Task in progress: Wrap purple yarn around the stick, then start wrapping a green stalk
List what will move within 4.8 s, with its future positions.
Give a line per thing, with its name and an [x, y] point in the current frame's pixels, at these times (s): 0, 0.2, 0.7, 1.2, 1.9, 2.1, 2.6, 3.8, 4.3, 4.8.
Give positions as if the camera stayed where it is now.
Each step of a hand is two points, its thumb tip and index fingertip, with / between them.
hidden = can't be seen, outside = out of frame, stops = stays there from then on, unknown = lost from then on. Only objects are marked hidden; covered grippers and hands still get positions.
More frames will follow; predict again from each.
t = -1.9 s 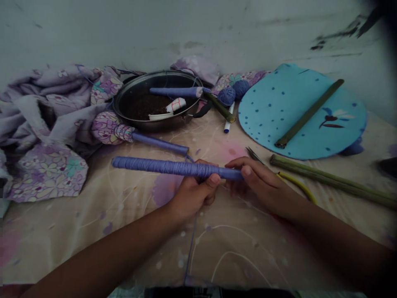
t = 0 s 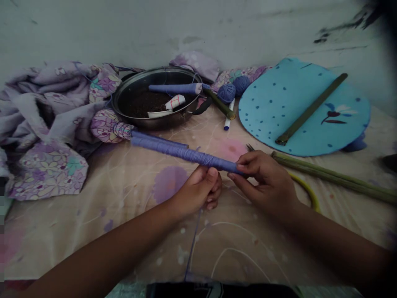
long stick wrapped in purple yarn: [187, 155] [186, 156] [188, 155] [182, 152] [176, 176] [175, 172] [183, 157] [172, 169] [166, 172] [174, 183]
left hand: [218, 167]/[217, 182] [216, 163]/[210, 178] [218, 166]/[211, 180] [212, 163]/[216, 164] [219, 171]/[214, 171] [220, 173]/[213, 173] [218, 168]/[217, 171] [219, 175]/[215, 170] [221, 179]/[215, 171] [222, 182]/[212, 172]
right hand: [235, 177]/[242, 179] [234, 178]/[239, 185] [232, 173]/[235, 168] [231, 182]/[228, 176] [233, 176]/[237, 173] [234, 170]/[238, 170] [226, 177]/[232, 181] [232, 169]/[231, 174] [232, 168]/[231, 182] [235, 177]/[236, 176]

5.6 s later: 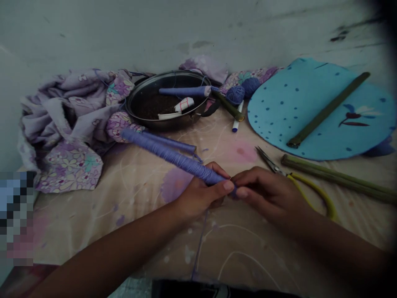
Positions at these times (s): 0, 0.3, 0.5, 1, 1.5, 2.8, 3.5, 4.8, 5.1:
long stick wrapped in purple yarn: [182, 161] [170, 181] [182, 151] [192, 160] [190, 158] [184, 166] [190, 164] [183, 163] [186, 162]
left hand: [231, 184]/[222, 179] [235, 186]/[225, 176] [229, 175]/[224, 176] [229, 172]/[228, 183] [223, 173]/[226, 170] [224, 172]/[220, 175] [225, 170]/[220, 170] stops
right hand: [238, 188]/[236, 189] [235, 174]/[241, 198] [240, 171]/[243, 186] [243, 170]/[245, 169] [244, 172]/[238, 176] [235, 181]/[239, 176] [237, 179]/[231, 177] [238, 180]/[239, 178] [237, 171]/[238, 182]

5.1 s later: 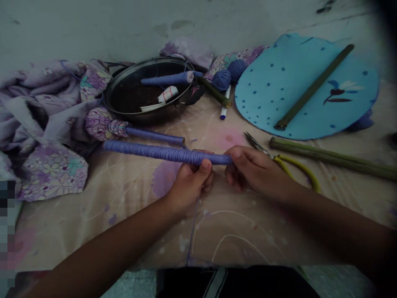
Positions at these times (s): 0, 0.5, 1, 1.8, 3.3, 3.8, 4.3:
long stick wrapped in purple yarn: [171, 154] [170, 159] [172, 152] [179, 151] [241, 163] [244, 200] [244, 198]
strand of purple yarn: [193, 229] [192, 230] [192, 230] [191, 231] [187, 226] stops
left hand: [211, 159]/[210, 158] [214, 160]/[214, 155] [213, 159]/[209, 156] [217, 161]/[214, 159] [211, 161]/[206, 168] [207, 159]/[214, 153] [206, 158]/[215, 156]
right hand: [224, 158]/[226, 169] [226, 155]/[227, 168] [222, 160]/[224, 167] [222, 171]/[228, 171] [231, 171]/[228, 154] [225, 171]/[220, 184] [225, 166]/[219, 183]

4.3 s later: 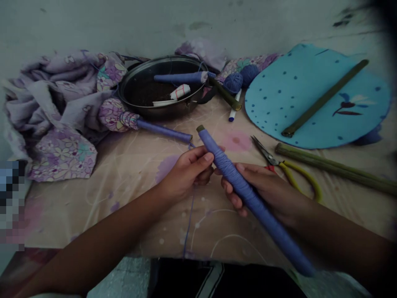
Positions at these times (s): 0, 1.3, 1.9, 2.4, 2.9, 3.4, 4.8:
long stick wrapped in purple yarn: [249, 196] [239, 192] [240, 196] [240, 199] [241, 199] [239, 203] [233, 190]
right hand: [233, 164]/[225, 181] [230, 168]/[223, 179] [229, 171]/[225, 180] [229, 169]/[216, 166] [230, 170]/[219, 165] [230, 172]/[219, 167] [225, 174]/[217, 177]

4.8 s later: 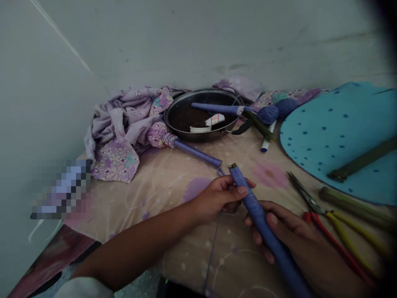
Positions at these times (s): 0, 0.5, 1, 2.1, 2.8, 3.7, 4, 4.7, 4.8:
long stick wrapped in purple yarn: [267, 233] [268, 237] [268, 233] [268, 230] [271, 231] [268, 230] [274, 237] [279, 240] [278, 241]
strand of purple yarn: [213, 247] [213, 250] [214, 247] [214, 248] [213, 251] [212, 255] [211, 256] stops
right hand: [258, 212]/[246, 211] [263, 212]/[250, 222] [259, 209]/[247, 212] [258, 214]/[251, 210] [258, 214]/[254, 203] [261, 215]/[253, 214] [260, 209]/[253, 220] [262, 213]/[254, 213] [261, 211]/[257, 218]

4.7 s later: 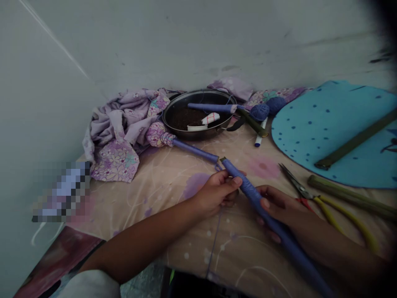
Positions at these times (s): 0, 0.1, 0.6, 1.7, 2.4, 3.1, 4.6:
long stick wrapped in purple yarn: [273, 222] [273, 222] [286, 225] [281, 230] [276, 226] [272, 226] [277, 231]
strand of purple yarn: [214, 242] [214, 242] [215, 239] [217, 236] [217, 233] [215, 236] [214, 238]
left hand: [245, 180]/[244, 177] [245, 180]/[243, 177] [245, 180]/[245, 178] [243, 179]/[244, 183] [243, 178]/[244, 177] [243, 176]/[242, 182] [250, 184]/[253, 183]
right hand: [257, 199]/[251, 201] [257, 197]/[254, 205] [257, 191]/[252, 210] [262, 200]/[255, 205] [259, 197]/[254, 208] [257, 202]/[252, 206] [260, 204]/[254, 207]

